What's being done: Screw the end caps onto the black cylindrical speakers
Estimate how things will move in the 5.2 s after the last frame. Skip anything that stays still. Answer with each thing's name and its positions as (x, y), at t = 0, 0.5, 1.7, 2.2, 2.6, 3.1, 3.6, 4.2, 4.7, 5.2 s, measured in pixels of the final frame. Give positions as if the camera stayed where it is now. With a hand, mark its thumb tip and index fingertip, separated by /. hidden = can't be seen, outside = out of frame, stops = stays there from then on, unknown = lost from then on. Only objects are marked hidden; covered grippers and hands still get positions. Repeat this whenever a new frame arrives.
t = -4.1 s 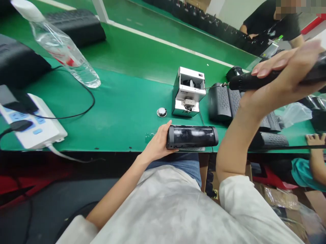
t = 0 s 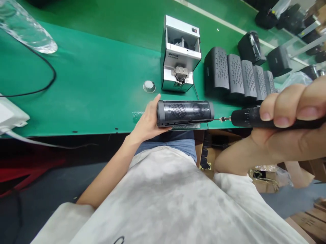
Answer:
black electric screwdriver: (285, 117) (293, 120) (280, 87) outside outside outside outside (261, 110) (288, 109) outside
right hand: outside/(317, 123) outside/(294, 114) (249, 102)/(250, 85) outside outside unknown

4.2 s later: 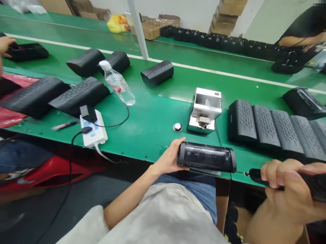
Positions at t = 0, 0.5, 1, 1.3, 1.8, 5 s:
black electric screwdriver: (295, 183) outside hidden (269, 185) (239, 167) (289, 91)
black cylindrical speaker: (206, 158) (203, 156) (195, 155) (172, 108) (191, 65) (213, 83)
black cylindrical speaker: (158, 73) (158, 73) (158, 73) (158, 73) (158, 73) (206, 159)
left hand: (189, 170)/(186, 137) (185, 164)/(183, 137) (179, 157)/(173, 134) (144, 112)/(157, 115) (183, 72)/(170, 71) (189, 168)/(189, 140)
right hand: (282, 170)/(309, 170) (276, 170)/(297, 172) unknown

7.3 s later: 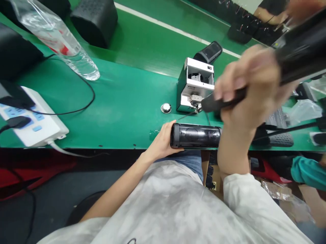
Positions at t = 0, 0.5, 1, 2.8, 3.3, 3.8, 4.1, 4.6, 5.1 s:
black electric screwdriver: (267, 75) (269, 51) (260, 75) hidden (271, 73) (295, 87) (279, 87) (282, 98) (291, 95)
right hand: (264, 56)/(237, 80) (245, 36)/(260, 34) (250, 52)/(266, 34) unknown

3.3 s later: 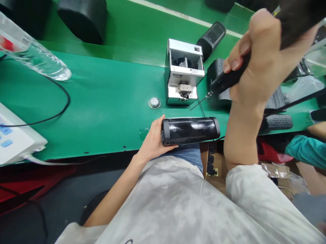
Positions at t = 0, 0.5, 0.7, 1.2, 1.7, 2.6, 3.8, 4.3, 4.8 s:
black electric screwdriver: (270, 44) (302, 61) (280, 64) (283, 77) (296, 72) (223, 52) hidden hidden (241, 16)
right hand: (256, 19)/(287, 8) (294, 39)/outside (250, 67)/(263, 60) (248, 82)/(254, 76) (293, 35)/(322, 27) (229, 13)/(207, 50) unknown

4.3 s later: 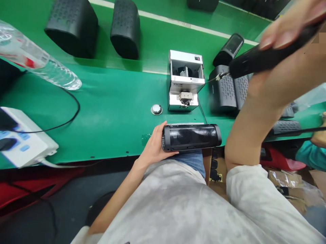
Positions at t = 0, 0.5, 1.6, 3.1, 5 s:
black electric screwdriver: hidden (236, 32) (309, 100) hidden outside

